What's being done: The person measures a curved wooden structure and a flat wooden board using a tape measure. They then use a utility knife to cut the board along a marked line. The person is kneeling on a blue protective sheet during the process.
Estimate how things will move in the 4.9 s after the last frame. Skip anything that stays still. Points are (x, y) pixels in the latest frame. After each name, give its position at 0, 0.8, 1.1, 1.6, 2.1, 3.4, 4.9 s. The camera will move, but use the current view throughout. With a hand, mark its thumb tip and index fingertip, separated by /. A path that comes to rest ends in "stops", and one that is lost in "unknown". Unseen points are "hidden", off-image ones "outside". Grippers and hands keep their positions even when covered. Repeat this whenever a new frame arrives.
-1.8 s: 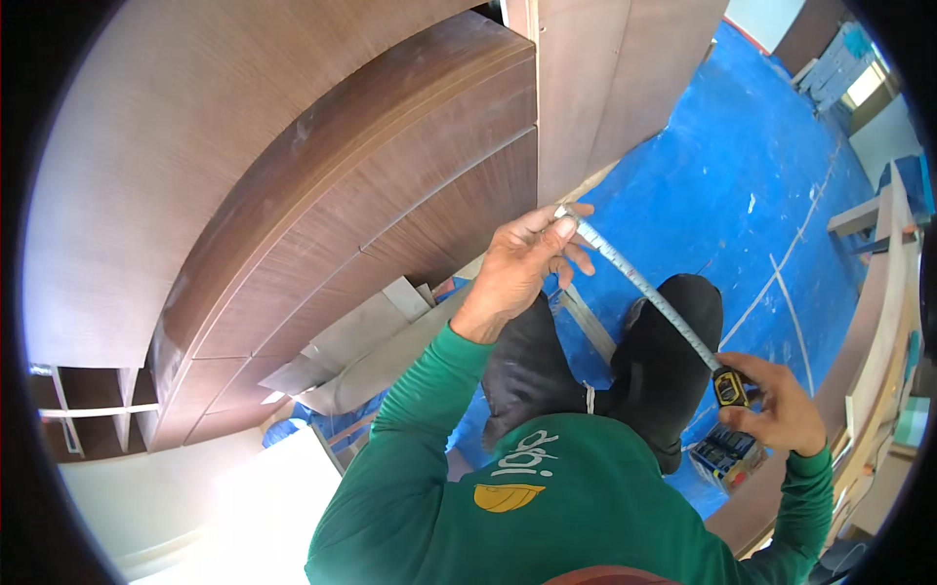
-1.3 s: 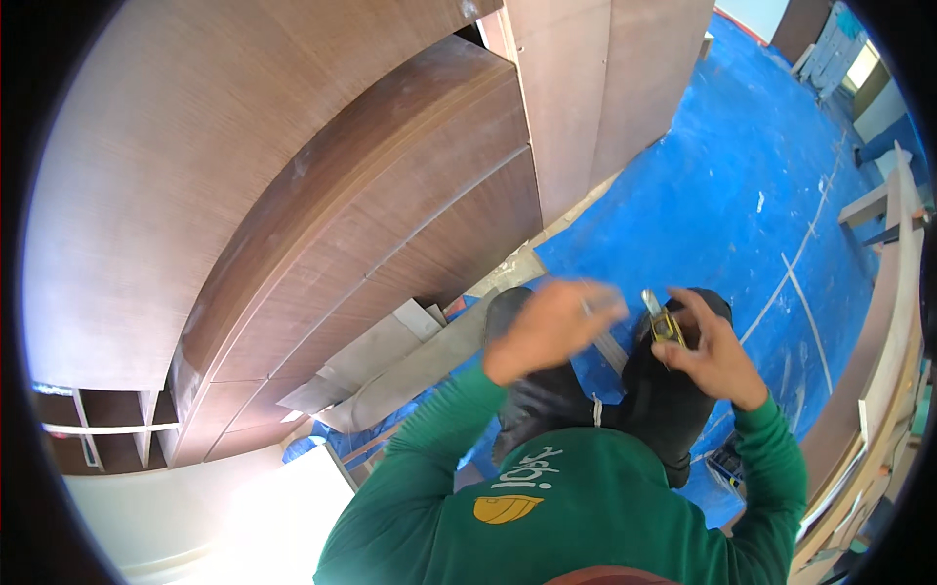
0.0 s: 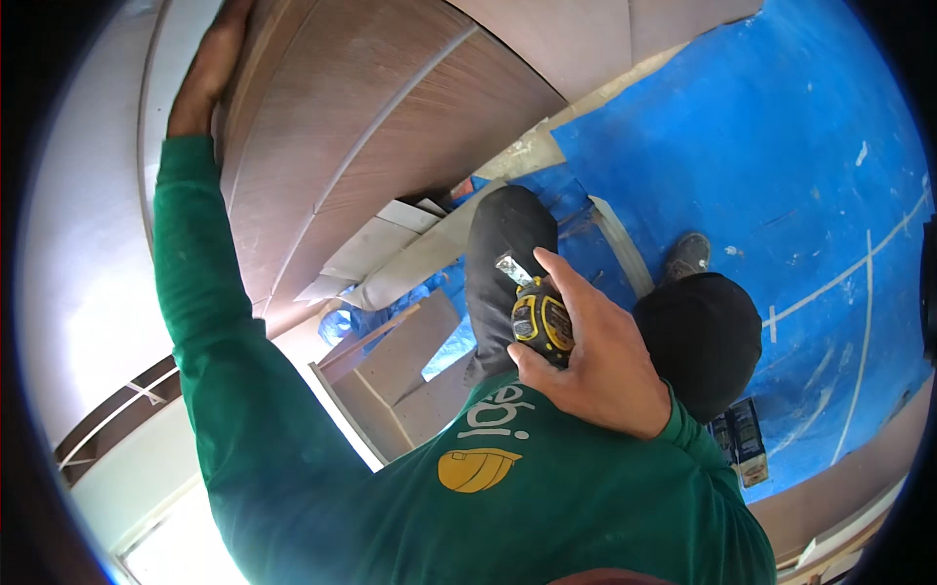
yellow and black tape measure: (542, 322) (546, 338) (567, 307) (550, 304) (565, 155) (747, 551) hidden
left hand: outside outside (274, 21)/(264, 13) (320, 53)/(312, 29) (351, 48)/(333, 30) (409, 37)/(359, 2) unknown
right hand: (526, 352)/(551, 253) (538, 368)/(549, 271) (565, 325)/(578, 238) (531, 312)/(574, 270) (536, 129)/(543, 132) (760, 534)/(748, 505) (829, 529)/(839, 507)

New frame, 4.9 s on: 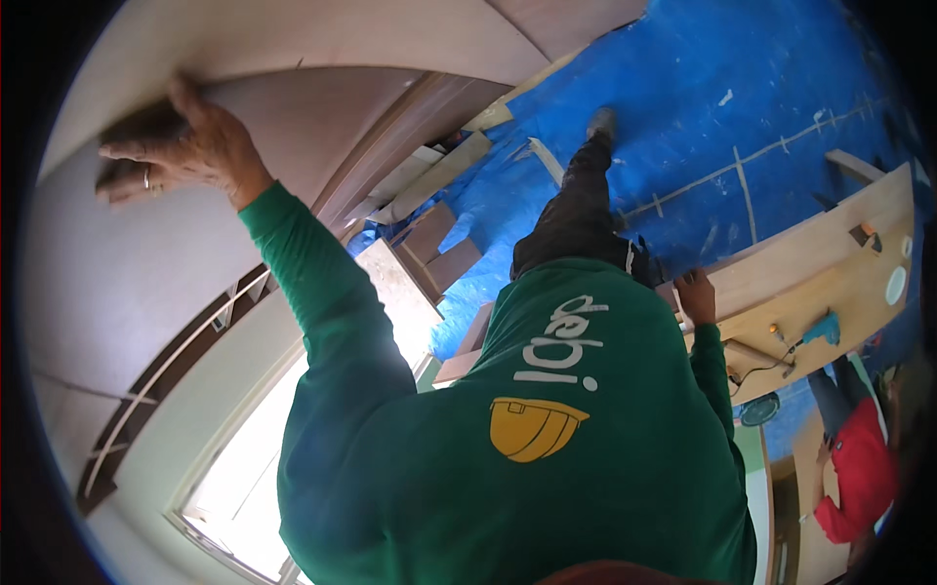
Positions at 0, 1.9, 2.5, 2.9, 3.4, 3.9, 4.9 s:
hand saw with orange handle: (865, 237) (865, 237) (865, 237) (861, 247) (861, 283) (849, 299) (859, 243)
left hand: (189, 75)/(108, 163) (595, 124)/(572, 104) (817, 138)/(821, 130) (855, 208)/(861, 213) (865, 225)/(881, 223) (861, 224)/(881, 234) (864, 228)/(887, 231)
right hand: (676, 278)/(685, 273) (788, 309)/(795, 320) (876, 273)/(859, 268) (856, 250)/(846, 254) (855, 294)/(852, 296) (854, 316)/(839, 312) (858, 251)/(847, 247)

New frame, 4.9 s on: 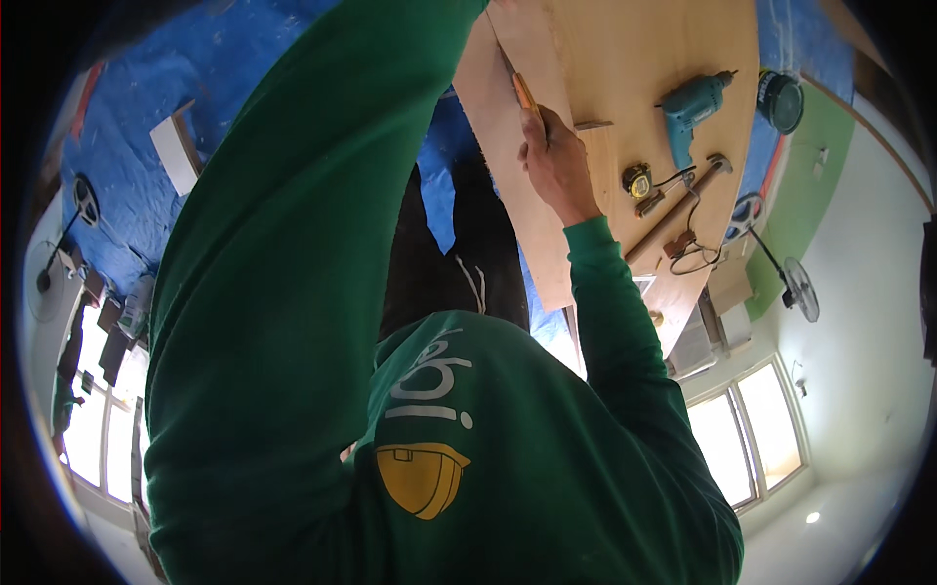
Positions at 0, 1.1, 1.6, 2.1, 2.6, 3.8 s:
hand saw with orange handle: (521, 88) (583, 238) (601, 294) (582, 251) (555, 172) (550, 168)
right hand: (530, 116)/(530, 116) (589, 268)/(589, 238) (604, 315)/(599, 281) (590, 272)/(586, 248) (565, 198)/(562, 183) (558, 183)/(555, 172)

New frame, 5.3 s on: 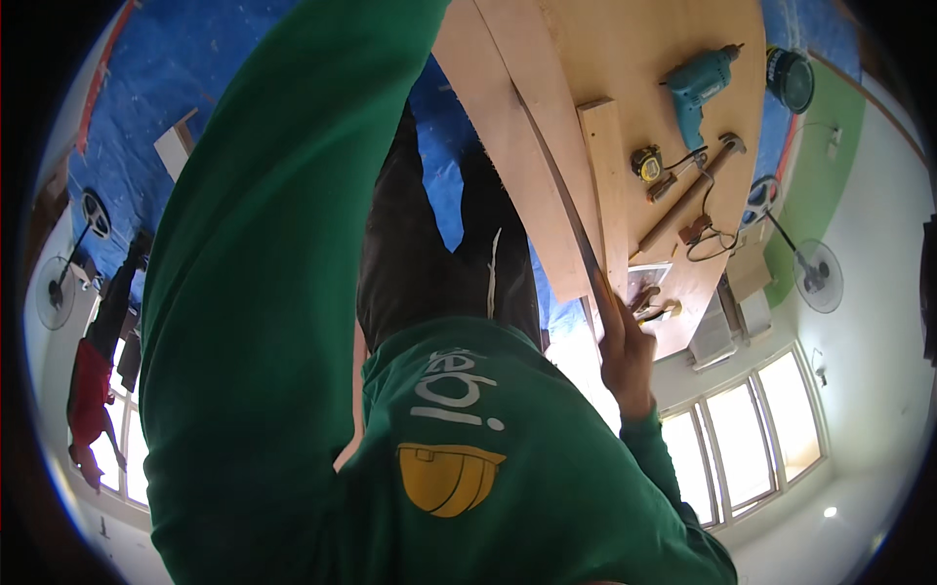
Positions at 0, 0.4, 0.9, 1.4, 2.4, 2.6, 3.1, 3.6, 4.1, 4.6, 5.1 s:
yellow and black tape measure: (647, 162) (647, 162) (661, 169) (466, 128) (350, 83) (341, 86) (329, 83) (349, 88) (375, 73) (347, 85) (365, 89)
hand saw with orange handle: (600, 285) (536, 113) stops
dark pencil: (685, 158) (685, 158) (704, 154) (550, 84) (351, 82) (332, 85) (351, 87) (340, 92) (365, 68) (354, 87) (353, 83)
right hand: (598, 290)/(599, 264) (603, 154)/(630, 145) (645, 168)/(669, 159) (505, 130)/(499, 118) (527, 16)/(526, 19) outside outside/(547, 0) outside outside/(566, 0) outside/(554, 4) outside

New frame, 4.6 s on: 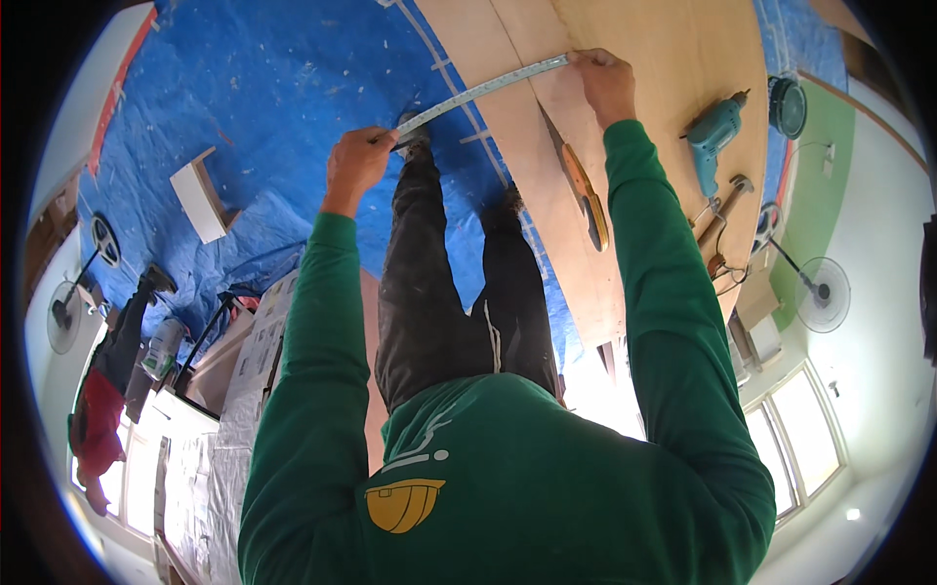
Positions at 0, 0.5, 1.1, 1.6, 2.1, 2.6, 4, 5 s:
yellow and black tape measure: (384, 143) (409, 151) (523, 95) (553, 24) (559, 21) (560, 21) (562, 22) (482, 304)
dark pencil: (392, 146) (396, 146) (421, 96) (441, 61) (444, 63) (441, 65) (439, 62) (387, 202)
left hand: (395, 132)/(390, 142) (423, 137)/(423, 145) (455, 76)/(464, 75) (456, 55)/(450, 59) (459, 54)/(449, 61) (454, 55)/(446, 62) (452, 56)/(444, 61) (415, 227)/(408, 215)
right hand: (573, 57)/(577, 60) (571, 45)/(572, 39) (509, 100)/(501, 79) (549, 26)/(550, 18) (553, 20)/(558, 8) (560, 20)/(555, 10) (560, 25)/(560, 16) (479, 311)/(483, 302)

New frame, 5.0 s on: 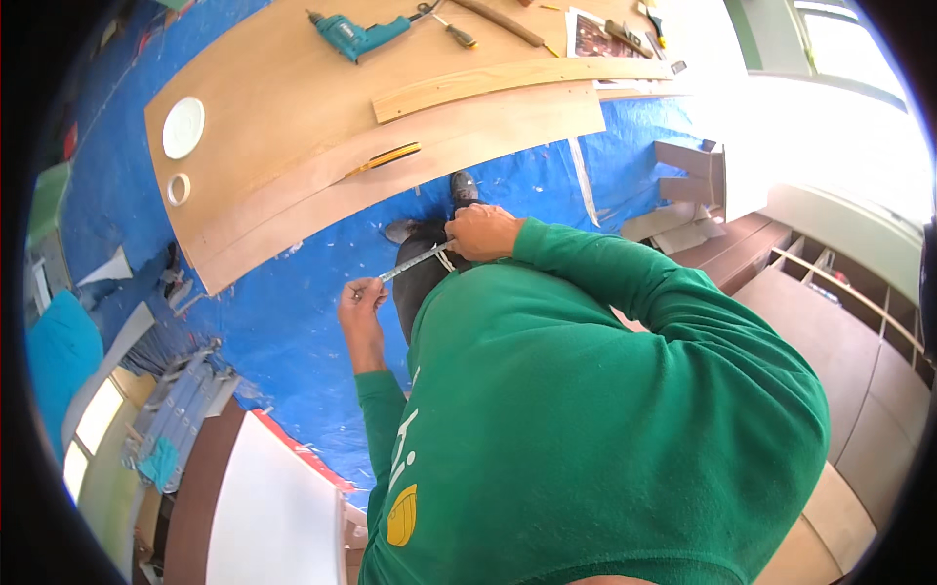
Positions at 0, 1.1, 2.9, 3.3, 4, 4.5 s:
yellow and black tape measure: (455, 244) (437, 219) (263, 343) (267, 342) (267, 343) (257, 296)
dark pencil: (356, 295) (405, 233) (232, 251) (223, 256) (223, 255) hidden
left hand: (375, 283)/(372, 284) (407, 222)/(410, 214) (253, 328)/(262, 331) (256, 329)/(265, 330) (255, 328)/(265, 330) (254, 299)/(259, 286)
right hand: (455, 250)/(460, 241) (413, 201)/(420, 208) (232, 263)/(243, 263) (225, 270)/(233, 270) (225, 270)/(232, 267) (247, 296)/(255, 291)

